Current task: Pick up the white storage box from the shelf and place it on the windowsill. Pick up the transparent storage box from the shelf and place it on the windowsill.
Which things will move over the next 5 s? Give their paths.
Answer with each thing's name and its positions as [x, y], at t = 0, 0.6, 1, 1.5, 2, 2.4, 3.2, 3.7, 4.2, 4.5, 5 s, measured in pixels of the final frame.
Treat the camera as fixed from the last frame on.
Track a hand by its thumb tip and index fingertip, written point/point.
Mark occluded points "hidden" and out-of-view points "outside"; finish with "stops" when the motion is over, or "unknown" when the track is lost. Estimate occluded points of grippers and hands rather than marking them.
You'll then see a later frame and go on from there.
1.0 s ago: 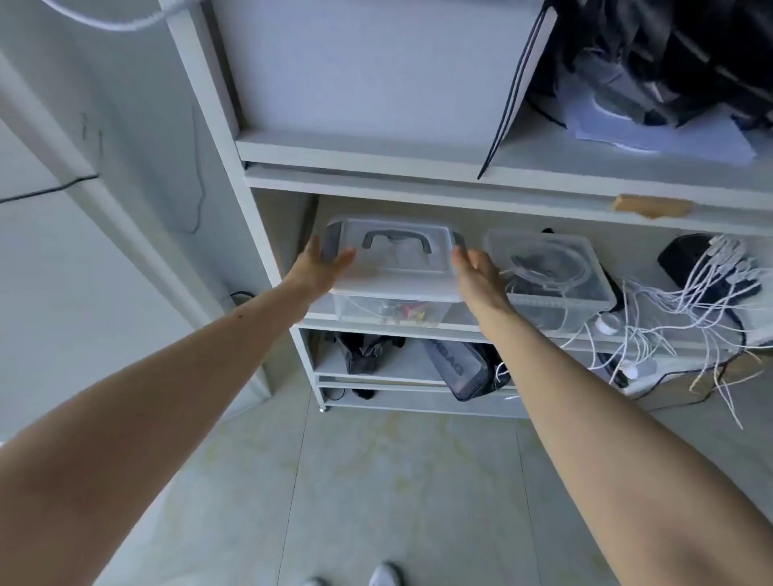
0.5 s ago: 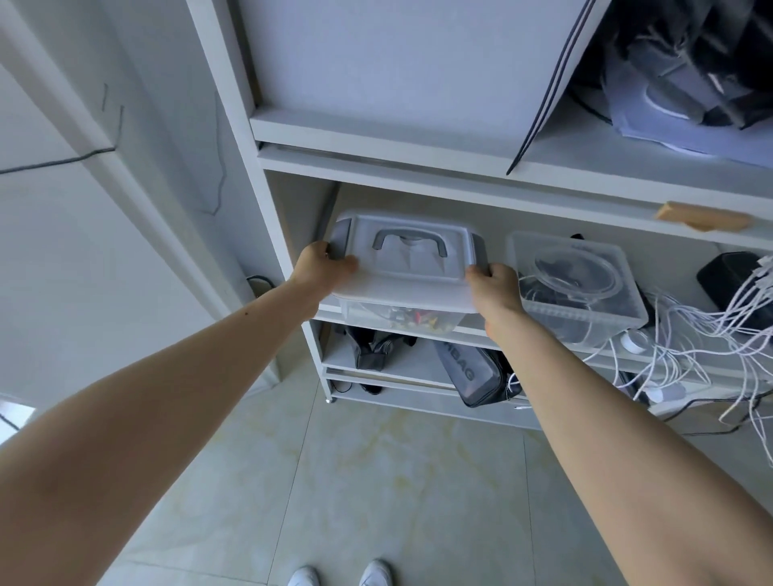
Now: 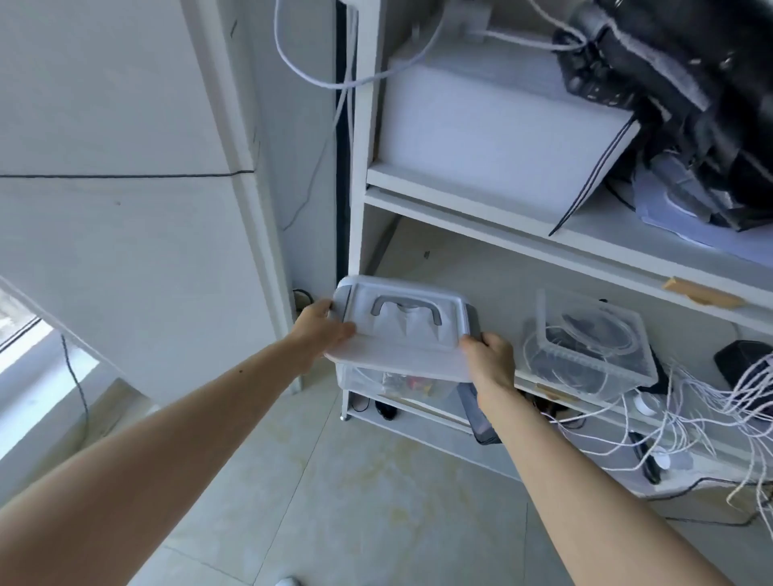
white storage box with gray handle: [403, 335] [107, 378] outside outside outside outside stops
left hand: [355, 328]/[347, 311] [33, 405]/[26, 387] outside outside outside outside outside outside [134, 287]/[149, 259] [405, 308]/[400, 281] [571, 315]/[533, 296]
right hand: [466, 341]/[464, 346] [187, 361]/[190, 363] outside outside outside outside outside outside [182, 285]/[212, 271] [453, 310]/[465, 303] [624, 324]/[636, 322]

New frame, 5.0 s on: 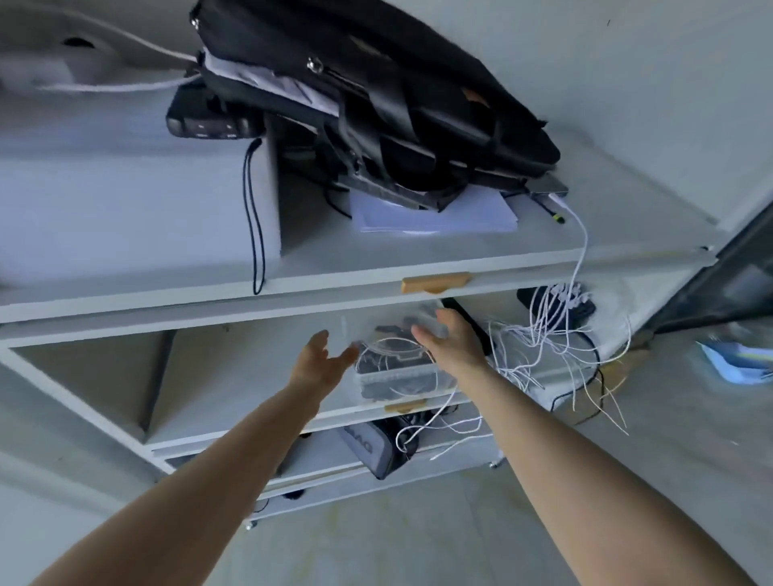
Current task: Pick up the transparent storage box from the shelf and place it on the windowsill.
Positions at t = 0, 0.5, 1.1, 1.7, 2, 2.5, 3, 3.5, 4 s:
transparent storage box with cables: [395, 356] [400, 353] [303, 380] outside outside hidden outside outside outside
left hand: [359, 342]/[328, 333] [380, 338]/[357, 344] [275, 379]/[249, 386] outside outside unknown
right hand: [412, 326]/[426, 315] [430, 327]/[445, 340] [330, 347]/[346, 353] outside/[33, 548] outside unknown

